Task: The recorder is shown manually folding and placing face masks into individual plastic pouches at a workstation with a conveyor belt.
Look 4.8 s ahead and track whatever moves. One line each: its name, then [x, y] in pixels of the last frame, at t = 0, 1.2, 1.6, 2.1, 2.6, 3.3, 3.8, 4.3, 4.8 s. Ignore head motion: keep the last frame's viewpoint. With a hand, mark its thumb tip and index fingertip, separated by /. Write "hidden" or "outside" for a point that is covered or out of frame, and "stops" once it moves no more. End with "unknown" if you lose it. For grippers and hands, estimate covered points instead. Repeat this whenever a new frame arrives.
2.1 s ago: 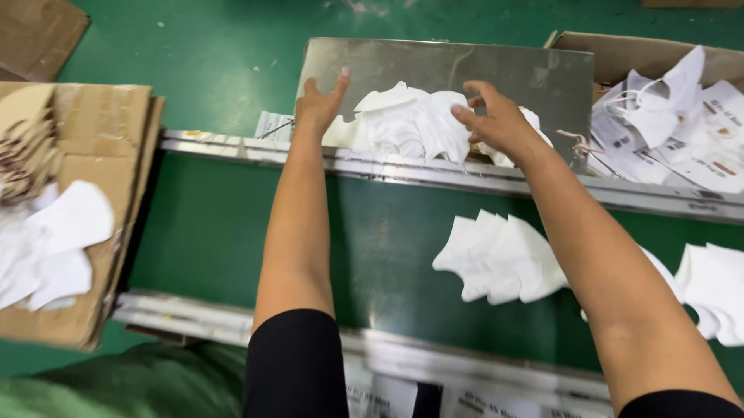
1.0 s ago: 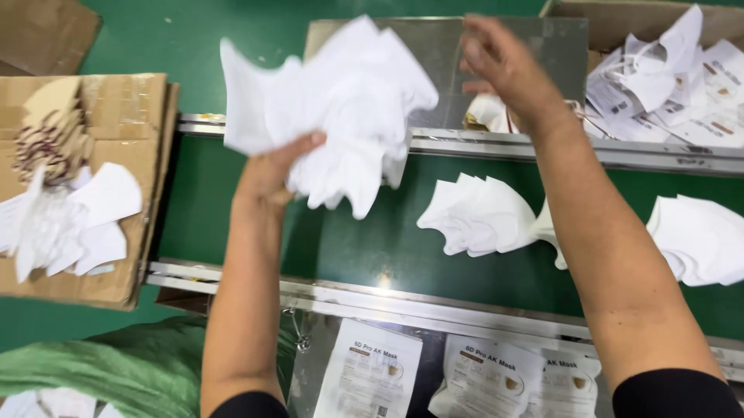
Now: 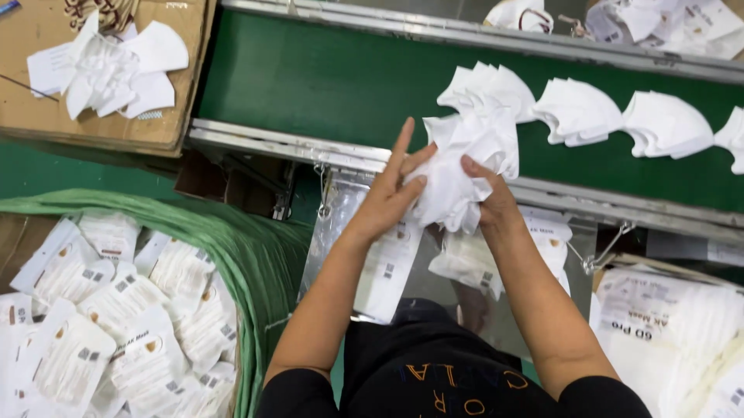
loose bunch of white masks: [463, 168] [381, 222] [306, 253] [324, 248] [400, 248] [429, 251] [427, 251] [380, 209] [411, 213]
left hand: [424, 189]/[407, 124] [395, 260]/[373, 214] [310, 267]/[298, 241] [325, 267]/[331, 239] [393, 274]/[406, 244] [406, 271]/[430, 237] [420, 281]/[419, 226] [363, 231]/[355, 183] [396, 247]/[395, 209]
right hand: [465, 158]/[444, 149] [388, 256]/[388, 235] [346, 183]/[346, 177] [373, 188]/[374, 192] [428, 218]/[430, 210] [444, 235]/[446, 223] [470, 230]/[453, 193] [559, 231]/[552, 249] [429, 312]/[398, 226]

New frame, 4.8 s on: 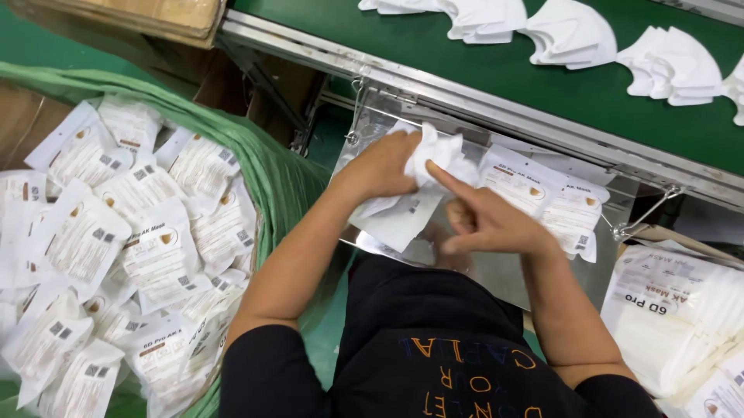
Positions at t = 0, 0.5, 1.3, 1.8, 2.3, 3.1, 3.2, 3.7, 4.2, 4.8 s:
loose bunch of white masks: [437, 160] [428, 157] [482, 156] [548, 54] hidden hidden hidden hidden hidden hidden
first stack of folded white masks: [401, 6] [401, 6] [401, 6] hidden hidden [322, 4] [321, 5] [412, 36] [453, 33] [465, 50]
left hand: [415, 195]/[420, 155] [415, 184]/[418, 114] [381, 151]/[394, 126] unknown
right hand: [446, 257]/[426, 168] [433, 244]/[426, 175] [466, 169]/[469, 135] [558, 69]/[562, 31] outside [379, 22]/outside [383, 22]/outside [486, 66]/[518, 33] [453, 73]/[495, 1] [458, 44]/[471, 7]

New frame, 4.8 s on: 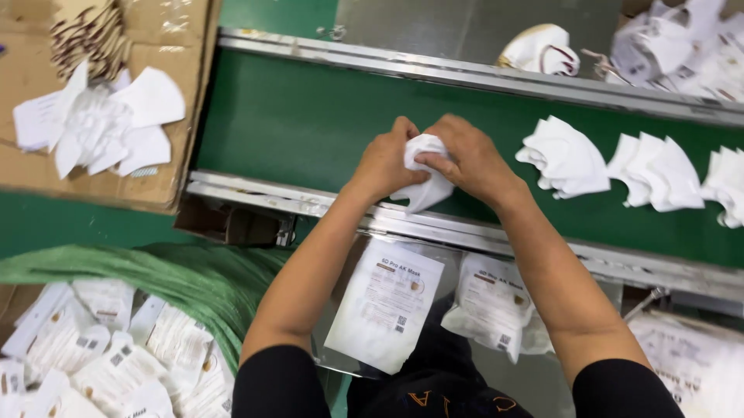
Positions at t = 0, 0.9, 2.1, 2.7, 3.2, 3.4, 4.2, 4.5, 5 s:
first stack of folded white masks: [427, 171] [556, 333] [496, 315] [478, 319] outside [511, 336] [479, 324] [471, 334] [481, 343]
first printed mask pouch: [385, 305] [385, 305] [404, 301] [441, 350] [427, 333] [431, 358] [442, 374] [445, 362] [463, 369]
left hand: [426, 176]/[415, 136] [451, 282]/[441, 255] [411, 268]/[411, 256] [447, 328]/[446, 317] [448, 321]/[446, 313] [460, 343]/[468, 337] [471, 346]/[439, 284] [466, 347]/[445, 307] [487, 352]/[471, 315]
right hand: [418, 169]/[424, 132] [529, 307]/[542, 291] [505, 313]/[500, 281] [468, 317]/[469, 276] [526, 365]/[522, 348] [517, 325]/[501, 285] [499, 335]/[484, 295] [495, 341]/[485, 316] [493, 335]/[481, 322]

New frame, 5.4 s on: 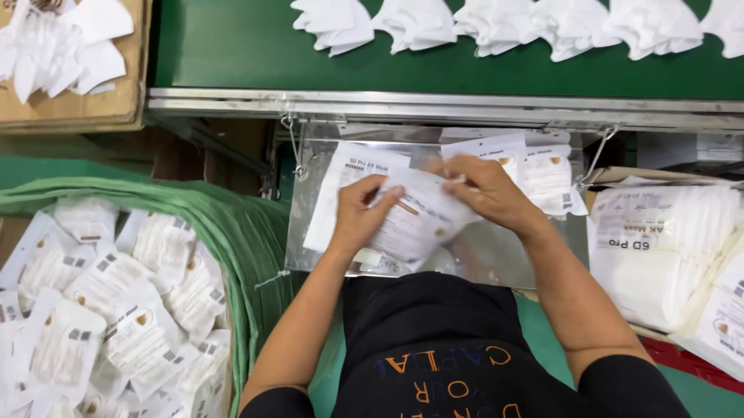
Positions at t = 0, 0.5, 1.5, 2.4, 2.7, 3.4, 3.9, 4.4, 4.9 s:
first printed mask pouch: [416, 215] [409, 201] [432, 182] stops
second stack of folded white masks: [332, 22] [332, 22] [354, 20] [382, 18] outside [414, 240] [412, 248] [484, 188] [448, 184]
second printed mask pouch: [343, 186] [343, 186] [343, 186] [343, 186] [343, 186] [343, 186] [343, 186] [367, 219] [418, 231]
left hand: [409, 195]/[406, 186] [390, 167]/[389, 168] [347, 47]/[318, 39] [403, 102]/[391, 34] [407, 69]/[383, 25] [415, 251]/[412, 188] [401, 231]/[398, 201] [374, 191]/[378, 180] [412, 214]/[409, 203]
right hand: [434, 205]/[428, 189] [463, 206]/[464, 205] [395, 60]/[409, 20] [388, 91]/[392, 7] [425, 52]/[429, 28] [411, 226]/[420, 200] [417, 243]/[425, 209] [488, 178]/[493, 155] [439, 185]/[446, 152]

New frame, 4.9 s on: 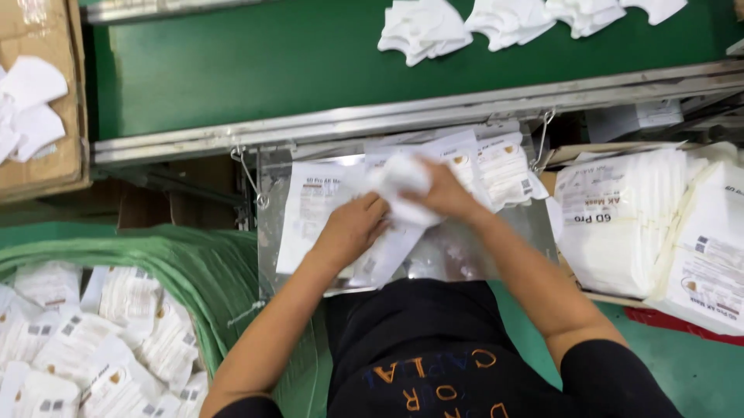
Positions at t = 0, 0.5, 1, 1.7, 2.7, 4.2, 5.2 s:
second stack of folded white masks: [401, 188] [433, 175] [391, 154] [413, 204] hidden hidden hidden
second printed mask pouch: [381, 238] [364, 205] [380, 220] [391, 238] [379, 246] [446, 196] [446, 196]
third stack of folded white masks: [424, 29] [424, 29] [424, 29] [424, 29] [424, 29] [389, 26] [427, 22]
left hand: [384, 222]/[380, 212] [396, 212]/[400, 201] [401, 207]/[401, 200] [405, 230]/[390, 193] [363, 212]/[361, 212] [382, 44]/[379, 59] [339, 86]/[320, 67]
right hand: [406, 190]/[409, 158] [437, 169]/[416, 142] [401, 167]/[396, 129] [432, 220]/[421, 206] [393, 241]/[394, 232] [401, 103]/[409, 48] [436, 9]/[446, 0]

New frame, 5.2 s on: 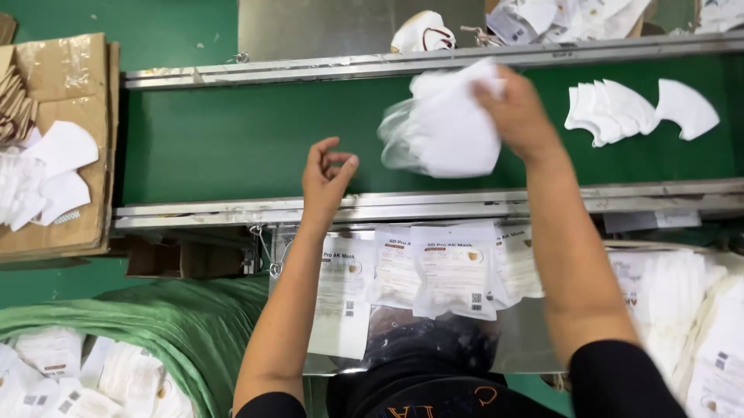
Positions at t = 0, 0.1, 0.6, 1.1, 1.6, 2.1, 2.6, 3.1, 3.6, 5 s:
third stack of folded white masks: [451, 122] [497, 91] [428, 142] [429, 149] [443, 174] [447, 212] [377, 282] [418, 250] [436, 260] [439, 254]
third printed mask pouch: [343, 296] [343, 296] [343, 296] [343, 296] [343, 296] [331, 298] [367, 359] [385, 302] [369, 302] [418, 289]
left hand: [355, 157]/[337, 137] [350, 158]/[335, 141] [439, 168]/[429, 84] [425, 175]/[429, 126] [329, 249]/[324, 243] [333, 249]/[332, 244] [380, 280]/[380, 273] [395, 293]/[387, 278] [403, 279]/[407, 270] [438, 280]/[444, 276]
right hand: [456, 96]/[466, 87] [450, 103]/[457, 95] [429, 146]/[435, 127] [417, 178]/[435, 132] [473, 154]/[455, 148] [465, 191]/[478, 167] [394, 277]/[391, 231] [422, 242]/[423, 210] [449, 229]/[439, 198] [453, 256]/[443, 233]

